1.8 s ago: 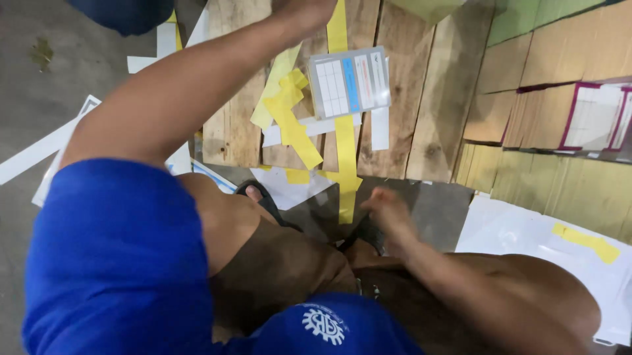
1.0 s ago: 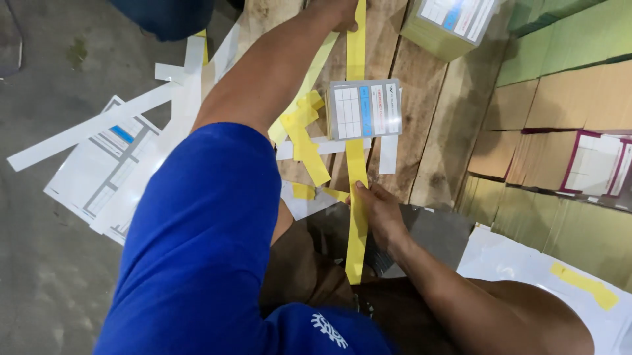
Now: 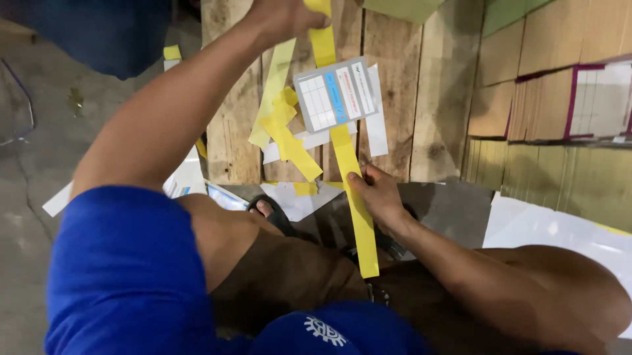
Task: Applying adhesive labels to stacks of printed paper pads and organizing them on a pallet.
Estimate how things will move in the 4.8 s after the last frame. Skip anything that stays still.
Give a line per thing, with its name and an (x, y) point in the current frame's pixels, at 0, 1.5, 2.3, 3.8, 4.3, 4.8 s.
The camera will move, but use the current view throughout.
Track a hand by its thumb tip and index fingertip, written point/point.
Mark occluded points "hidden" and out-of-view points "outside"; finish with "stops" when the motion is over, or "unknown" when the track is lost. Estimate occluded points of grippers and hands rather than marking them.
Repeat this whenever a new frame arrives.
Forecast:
stack of grey-bordered printed labels: (338, 95) (347, 84) stops
long yellow-backed adhesive strip: (344, 143) (333, 97) (350, 141) (356, 144) (348, 138) (350, 123)
shorter yellow strip offcut: hidden (381, 175) (391, 76) (428, 119) stops
left hand: (328, 21)/(316, 9) (338, 144)/(340, 138) (344, 144)/(352, 133) (354, 130)/(367, 116) (345, 104)/(353, 97) (338, 119)/(345, 112)
right hand: (350, 176)/(350, 183) (349, 151)/(351, 129) (353, 129)/(355, 126) (363, 169)/(365, 170) (361, 167)/(368, 160) (357, 116)/(359, 114)

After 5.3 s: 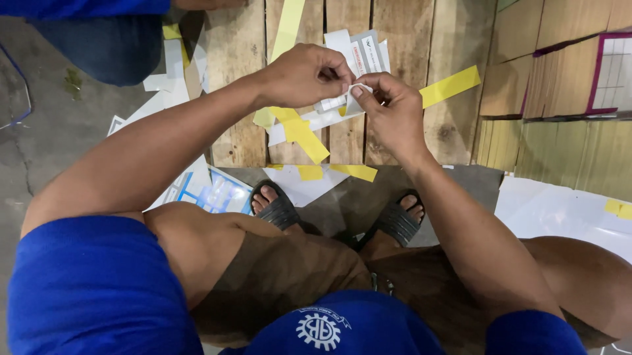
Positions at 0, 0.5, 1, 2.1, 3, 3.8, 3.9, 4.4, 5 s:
left hand: (345, 92)/(344, 87) (344, 94)/(343, 91) (344, 95)/(342, 92) (341, 100)/(339, 96) (340, 101)/(339, 95) (343, 100)/(341, 95) (346, 107)/(343, 94) (344, 97)/(346, 87) (341, 100)/(346, 81)
right hand: (356, 90)/(356, 86) (353, 93)/(354, 86) (351, 95)/(353, 88) (352, 101)/(353, 94) (352, 103)/(354, 95) (354, 97)/(358, 90) (358, 94)/(363, 88) (354, 98)/(357, 90) (352, 98)/(354, 92)

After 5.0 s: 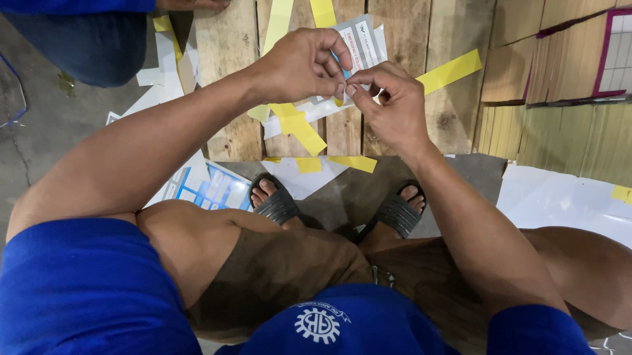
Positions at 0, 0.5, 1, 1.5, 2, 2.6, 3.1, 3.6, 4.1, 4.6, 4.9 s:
long yellow-backed adhesive strip: (344, 99) (342, 100) (343, 98) (345, 96) (354, 98) (350, 111) (353, 117) (351, 107) (350, 106) (341, 106) (344, 113)
small yellow backing paper scrap: hidden hidden hidden hidden hidden hidden (357, 121) (363, 120) (367, 119) (408, 82) (408, 82)
left hand: (337, 90)/(342, 70) (341, 88)/(343, 71) (343, 88)/(346, 68) (342, 88)/(343, 63) (345, 97)/(349, 74) (338, 104)/(348, 82) (342, 119)/(354, 97) (347, 132)/(347, 122) (348, 131)/(348, 123) (330, 150)/(343, 131) (324, 118)/(300, 18)
right hand: (349, 89)/(351, 82) (349, 88)/(351, 81) (350, 88)/(352, 79) (346, 96)/(360, 93) (359, 105)/(360, 105) (375, 138)/(384, 121) (355, 129)/(362, 129) (362, 129)/(365, 121) (367, 116)/(364, 120) (411, 94)/(435, 53) (377, 95)/(388, 48)

